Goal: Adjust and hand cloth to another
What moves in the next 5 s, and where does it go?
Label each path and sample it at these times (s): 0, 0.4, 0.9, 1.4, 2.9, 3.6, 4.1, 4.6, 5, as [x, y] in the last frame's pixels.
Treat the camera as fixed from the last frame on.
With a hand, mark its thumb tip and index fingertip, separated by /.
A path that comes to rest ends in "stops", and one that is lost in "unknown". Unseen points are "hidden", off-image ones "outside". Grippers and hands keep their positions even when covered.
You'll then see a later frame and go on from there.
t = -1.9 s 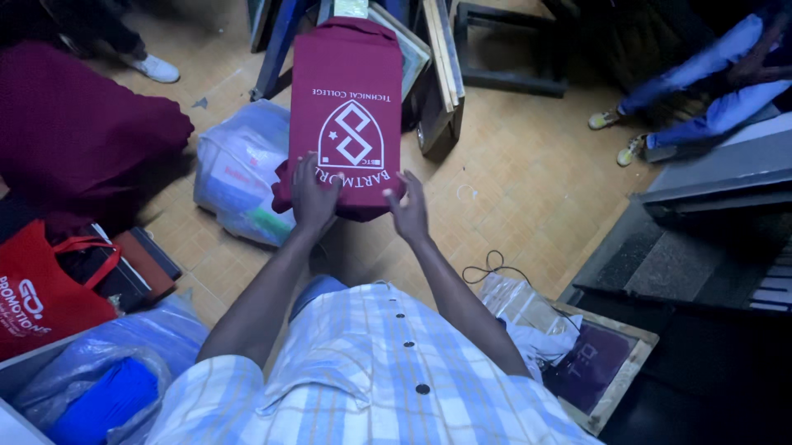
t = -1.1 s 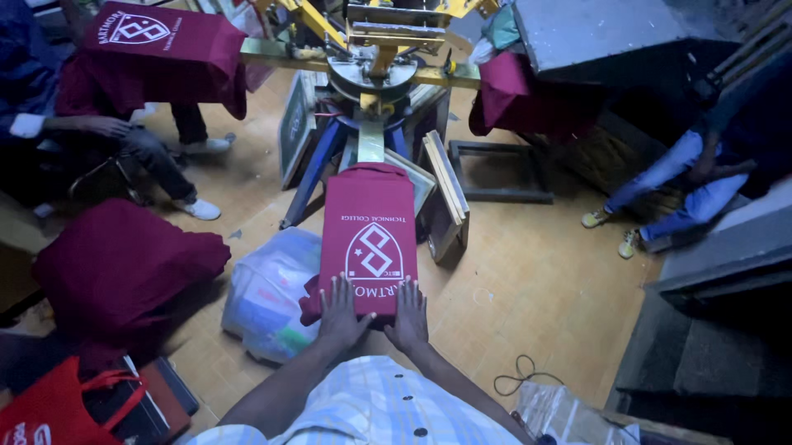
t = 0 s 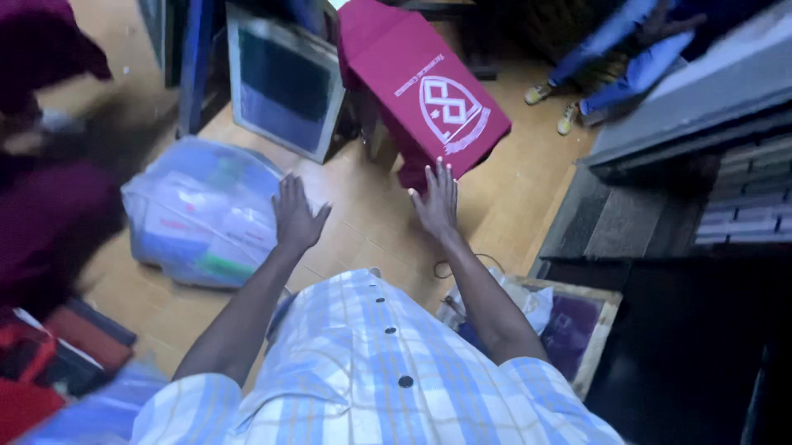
maroon printed T-shirt: [423, 93] [340, 140] [290, 154] [282, 150] [275, 151] [279, 160] [283, 187] [286, 210] [282, 192]
left hand: [331, 203]/[298, 178] [355, 204]/[317, 179] [304, 204]/[268, 175] [309, 188]/[284, 160] [274, 161]/[266, 157] [210, 181]/[240, 182] [199, 234]/[205, 233] [192, 239]/[188, 264] [235, 233]/[222, 218]
right hand: [410, 191]/[427, 166] [378, 209]/[380, 178] [319, 206]/[323, 171] [303, 183]/[302, 153] [300, 151]/[304, 148] [357, 172]/[329, 187] [378, 204]/[371, 205] [392, 202]/[388, 210] [350, 216]/[362, 190]

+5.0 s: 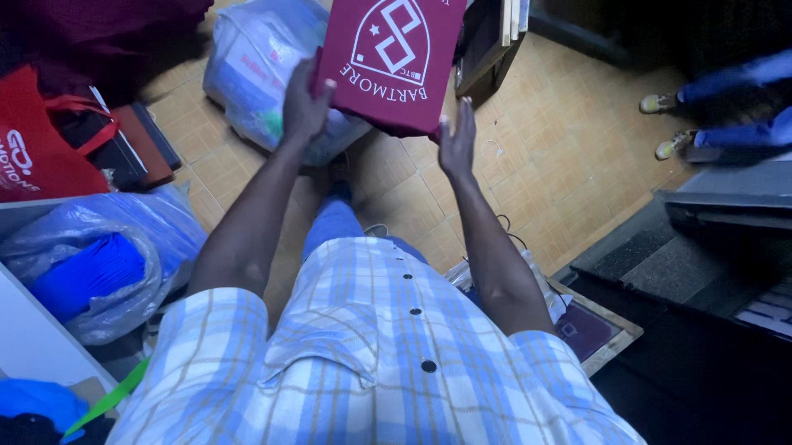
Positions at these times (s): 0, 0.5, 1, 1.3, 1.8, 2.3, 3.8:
maroon printed T-shirt: [390, 59] [393, 16] outside outside outside outside [406, 86]
left hand: [332, 78]/[324, 57] [371, 89]/[347, 47] [395, 77]/[388, 31] [395, 59]/[395, 22] [407, 13]/outside [398, 4]/outside [330, 147]/[323, 133]
right hand: [446, 114]/[465, 97] [391, 116]/[425, 83] [391, 84]/[416, 54] [391, 53]/[414, 28] [405, 16]/outside [435, 24]/[481, 11] [470, 167]/[472, 160]

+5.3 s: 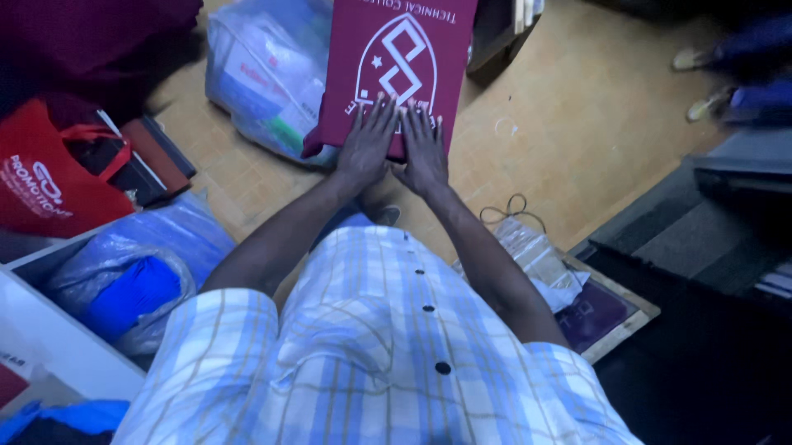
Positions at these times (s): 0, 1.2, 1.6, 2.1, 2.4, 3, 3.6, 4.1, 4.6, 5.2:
maroon printed T-shirt: [394, 72] [387, 39] [337, 21] outside hidden hidden hidden hidden hidden hidden
maroon printed T-shirt: hidden hidden hidden [669, 66] [669, 66] [504, 110] [412, 73] [403, 68] [393, 54] [377, 32]
left hand: [385, 163]/[400, 108] [410, 43]/outside outside [382, 31]/outside [537, 102]/[523, 51] [475, 171]/[457, 119] [399, 154]/[379, 99] [377, 149]/[395, 97] [375, 152]/[401, 97] [396, 150]/[387, 144]
right hand: [391, 164]/[400, 109] [399, 34]/outside [372, 27]/outside [559, 64]/[573, 53] [593, 77]/[613, 54] [478, 147]/[489, 112] [402, 52]/[417, 23] [397, 171]/[393, 164] [398, 142]/[398, 141] [392, 143]/[399, 135]

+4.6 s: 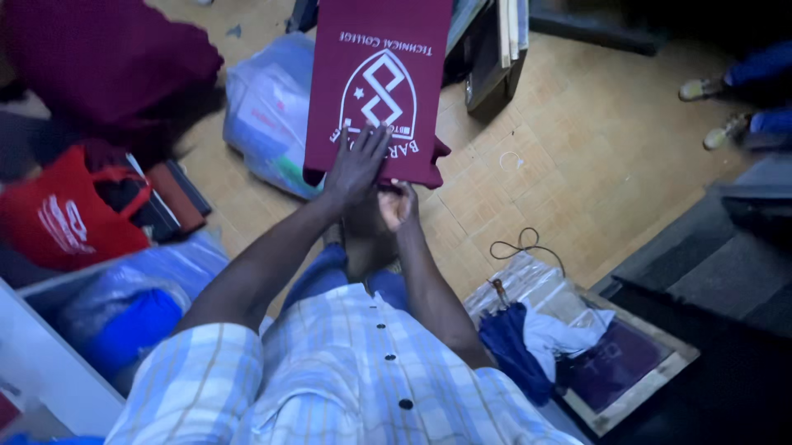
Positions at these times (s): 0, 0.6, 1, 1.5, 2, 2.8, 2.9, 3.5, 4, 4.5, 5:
maroon printed T-shirt: [377, 93] [365, 78] [369, 95] [363, 90] [374, 109] [372, 137] [373, 153] [489, 206] [625, 184] [643, 187] [762, 233]
left hand: [370, 186]/[391, 132] [386, 181]/[377, 175] [376, 213]/[375, 202] [331, 97]/[287, 74] [299, 132]/[293, 153] [305, 172]/[307, 193] [301, 189]/[313, 198] [441, 118]/[430, 111] [662, 79]/[649, 83] [670, 90]/[665, 91] [557, 102]/[550, 88]
right hand: [395, 176]/[395, 175] [382, 175]/[390, 167] [363, 198]/[364, 195] [444, 212]/[448, 215] [437, 150]/[432, 153] [426, 193]/[425, 196] [446, 208]/[448, 201] [641, 235]/[635, 235] [757, 265]/[741, 265] [760, 244]/[752, 249] [670, 212]/[666, 217]

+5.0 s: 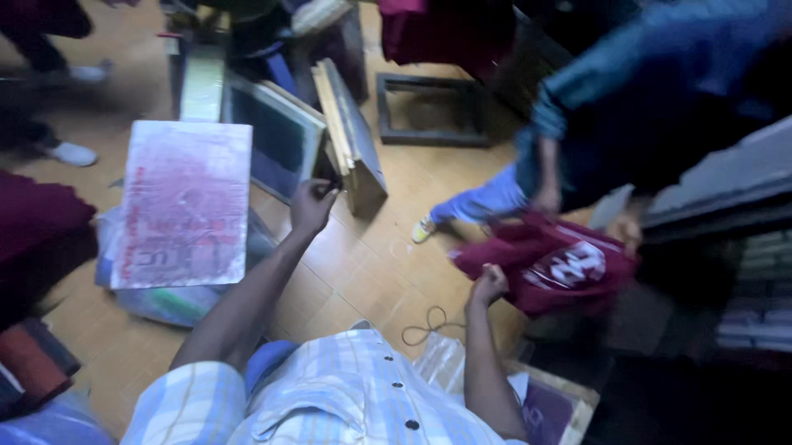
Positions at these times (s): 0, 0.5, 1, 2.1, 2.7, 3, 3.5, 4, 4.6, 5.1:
maroon printed T-shirt: [415, 31] [415, 31] [415, 31] [415, 31] [415, 31] [415, 31] [292, 196] [189, 211] [170, 196] [175, 192]
screen-printing carousel with platens: [204, 37] outside outside outside outside stops
left hand: [336, 191]/[328, 182] [199, 254]/[171, 230] [188, 261]/[164, 228] [171, 261]/[152, 228] [146, 258]/[122, 230] [228, 264]/[217, 237] [303, 260]/[289, 230] [223, 294]/[212, 268] [207, 265]/[206, 261] [177, 296]/[179, 296]
right hand: [486, 262]/[483, 266] [246, 271]/[250, 239] [177, 272]/[185, 240] [167, 274]/[175, 240] [260, 252]/[270, 232] [359, 239]/[365, 234] [353, 256]/[347, 254] [239, 282]/[236, 275] [245, 285]/[248, 263] [229, 302]/[236, 281]

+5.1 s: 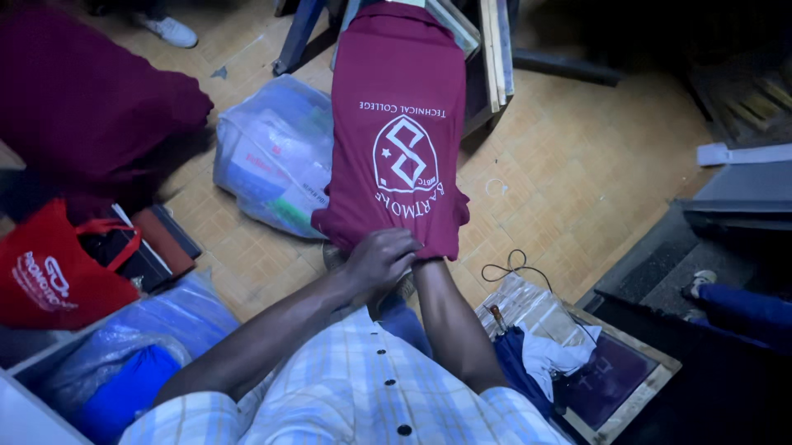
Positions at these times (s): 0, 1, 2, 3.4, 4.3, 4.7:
maroon printed T-shirt: [396, 136] [388, 150] [388, 158] [636, 251] [608, 236] [684, 226]
screen-printing carousel with platens: [203, 68] [203, 68] [203, 68] [203, 68] [203, 68] outside
left hand: [417, 254]/[416, 254] [334, 161]/[340, 170] [335, 153]/[361, 167] [628, 178]/[617, 183] [578, 197]/[573, 197] [403, 217]/[401, 208]
right hand: [425, 252]/[430, 232] [459, 202]/[455, 191] [455, 179]/[432, 178] [722, 282]/[719, 280] [668, 256]/[704, 264] [468, 226]/[487, 211]

